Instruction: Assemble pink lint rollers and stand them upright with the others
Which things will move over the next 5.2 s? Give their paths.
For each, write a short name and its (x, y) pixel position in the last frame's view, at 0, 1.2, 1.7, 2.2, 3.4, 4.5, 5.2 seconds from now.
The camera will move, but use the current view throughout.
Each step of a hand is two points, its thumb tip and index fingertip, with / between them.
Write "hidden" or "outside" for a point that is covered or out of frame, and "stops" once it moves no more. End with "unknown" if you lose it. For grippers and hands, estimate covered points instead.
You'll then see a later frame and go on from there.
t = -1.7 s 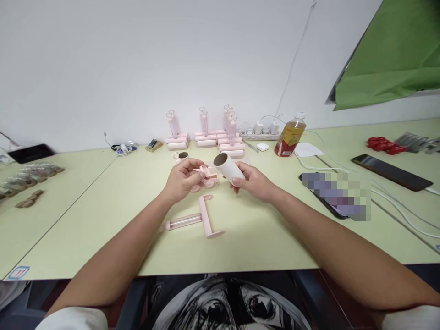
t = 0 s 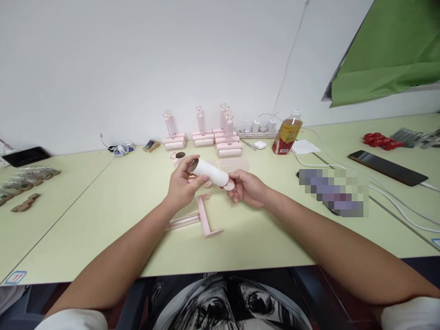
white lint paper roll: (210, 171) (210, 169) (270, 142) (259, 155) stops
pink roller frame: (206, 217) (206, 217) (206, 217) (205, 217) (232, 197) (231, 171) (235, 175)
clear roller handle: (184, 221) (184, 221) (184, 221) (188, 219) (215, 193) (205, 178) (205, 179)
round pink end cap: (230, 185) hidden (244, 185) stops
left hand: (208, 176)/(198, 156) (208, 168)/(197, 165) (203, 186)/(194, 191) (189, 226)/(183, 219) (215, 202)/(211, 194) (204, 185)/(198, 181) (205, 186)/(198, 182)
right hand: (227, 179)/(225, 183) (225, 184)/(222, 164) (265, 141)/(274, 133) (255, 152)/(265, 141) (228, 194)/(216, 193) (238, 168)/(238, 172) (243, 175)/(242, 176)

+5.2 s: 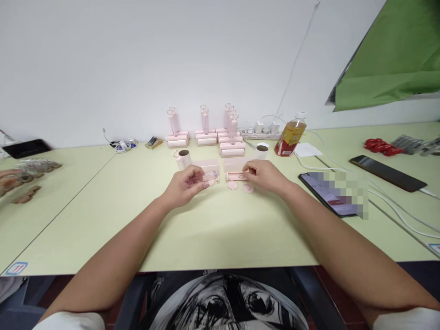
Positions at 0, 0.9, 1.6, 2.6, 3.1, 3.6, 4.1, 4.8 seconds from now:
clear roller handle: (208, 177) (210, 177) (210, 177) (210, 178) (212, 182) (226, 188) (243, 187) (264, 164)
left hand: (208, 184)/(201, 180) (209, 186)/(202, 181) (209, 186)/(202, 181) (209, 186)/(202, 181) (213, 189)/(207, 184) (223, 202)/(208, 204) unknown
right hand: (245, 175)/(243, 176) (252, 184)/(254, 189) (236, 187)/(237, 193) (254, 187)/(251, 190) (234, 183)/(231, 178) (221, 196)/(217, 189) (237, 188)/(226, 187) (259, 170)/(263, 174)

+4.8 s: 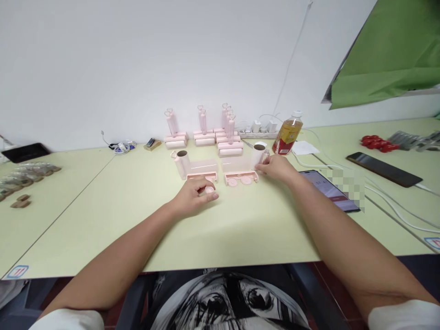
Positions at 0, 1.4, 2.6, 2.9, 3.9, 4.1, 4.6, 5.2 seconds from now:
white lint paper roll: (258, 155) (258, 155) (258, 155) (257, 156) (248, 139) (208, 180) (202, 178) (214, 194)
pink handle cap with loop: (209, 190) (273, 139) (269, 145) stops
left hand: (217, 195)/(212, 194) (217, 194)/(215, 192) (216, 195)/(215, 198) (216, 195)/(215, 198) (217, 190)/(216, 197) (201, 171)/(213, 184) (198, 174)/(199, 171) (217, 196)/(214, 186)
right hand: (257, 169)/(261, 173) (272, 140)/(277, 144) (270, 144)/(274, 138) (261, 150)/(261, 144) (249, 153)/(247, 144) (223, 193)/(217, 196) (233, 181)/(230, 185) (238, 192)/(235, 186)

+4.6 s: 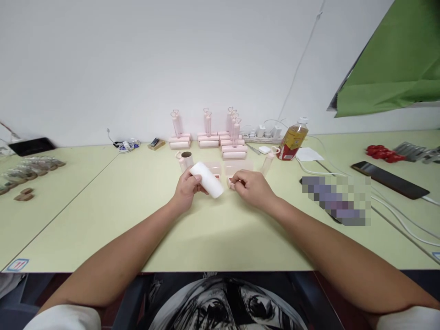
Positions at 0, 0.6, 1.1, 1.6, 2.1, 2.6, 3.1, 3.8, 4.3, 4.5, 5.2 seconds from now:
white lint paper roll: (207, 180) (218, 196) (219, 198) (216, 200) (216, 199) (215, 196) (214, 196) (223, 188) (217, 179) (219, 183) (217, 191)
round pink end cap: (234, 186) (240, 191) (235, 182) (222, 183) (221, 183) (220, 179) (216, 177) hidden hidden hidden hidden
round pink end cap: hidden hidden hidden hidden hidden hidden (248, 184) (243, 177) (239, 170) (236, 174) (227, 180)
left hand: (203, 176)/(203, 173) (220, 199)/(217, 188) (221, 201)/(217, 192) (222, 200)/(220, 192) (221, 198)/(219, 190) (220, 195)/(217, 187) (216, 190)/(216, 175) (217, 194)/(210, 181) (214, 190)/(200, 183) (215, 193)/(202, 185) (220, 204)/(224, 183)
right hand: (237, 184)/(234, 188) (241, 195)/(238, 190) (234, 185)/(236, 183) (227, 185)/(217, 182) (226, 187)/(217, 183) (231, 191)/(232, 166) (249, 186)/(244, 185) (244, 202)/(243, 201) (238, 173)/(245, 175) (236, 179)/(242, 177) (229, 185)/(236, 188)

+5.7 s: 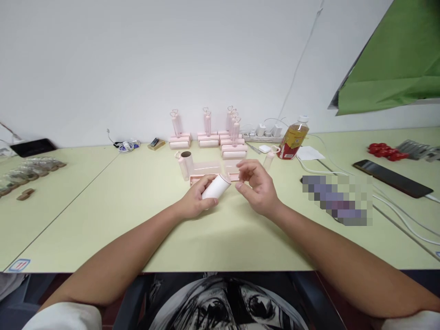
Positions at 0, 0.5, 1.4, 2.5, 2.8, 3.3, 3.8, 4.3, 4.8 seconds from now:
white lint paper roll: (216, 189) (213, 190) (204, 182) (211, 190) (213, 195) (214, 200) (214, 199) (214, 200) (210, 195)
pink roller frame: (234, 177) (242, 176) (241, 179) (219, 206) (218, 209) (219, 214) (220, 213) (218, 212) (215, 205)
left hand: (218, 202)/(221, 179) (217, 200)/(220, 173) (207, 183)/(208, 164) (216, 188)/(218, 173) (219, 200)/(223, 177) (220, 207)/(229, 185) (221, 207)/(231, 187) (220, 211)/(232, 190) (214, 204)/(222, 178)
right hand: (233, 186)/(234, 176) (257, 178)/(250, 173) (258, 179)/(256, 178) (225, 185)/(226, 189) (226, 191)/(226, 190) (225, 183)/(229, 193) (225, 186)/(226, 189) (223, 191)/(229, 188) (223, 195)/(222, 194)

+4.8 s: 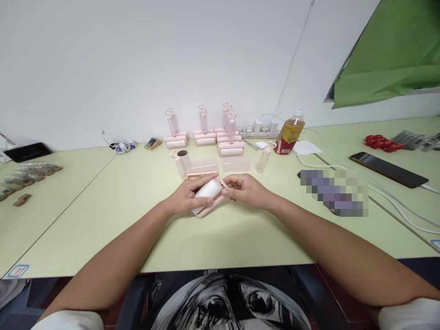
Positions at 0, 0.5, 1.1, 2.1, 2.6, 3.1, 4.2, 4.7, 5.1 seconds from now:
white lint paper roll: (208, 193) (209, 195) (207, 191) (206, 188) (196, 178) (194, 178) (200, 183) stops
pink roller frame: (212, 204) (213, 205) (214, 196) (214, 193) (206, 179) (203, 179) (209, 186) stops
clear roller handle: (263, 160) (263, 160) (263, 160) (263, 160) (263, 160) (228, 172) (225, 192) stops
pink handle cap with loop: (270, 147) (270, 147) (270, 147) (290, 149) hidden hidden hidden hidden hidden
left hand: (212, 202)/(219, 176) (213, 205)/(221, 179) (212, 196)/(214, 171) (212, 192)/(211, 168) (201, 174)/(199, 159) (196, 172)/(201, 160) (204, 178)/(207, 163) (204, 179)/(208, 164) (211, 188)/(207, 166)
right hand: (221, 192)/(219, 191) (224, 186)/(217, 187) (235, 175)/(232, 161) (291, 139)/(296, 138) (268, 157)/(267, 152) (233, 180)/(241, 182) (222, 201)/(218, 199) (221, 199)/(216, 191) (221, 198)/(218, 195)

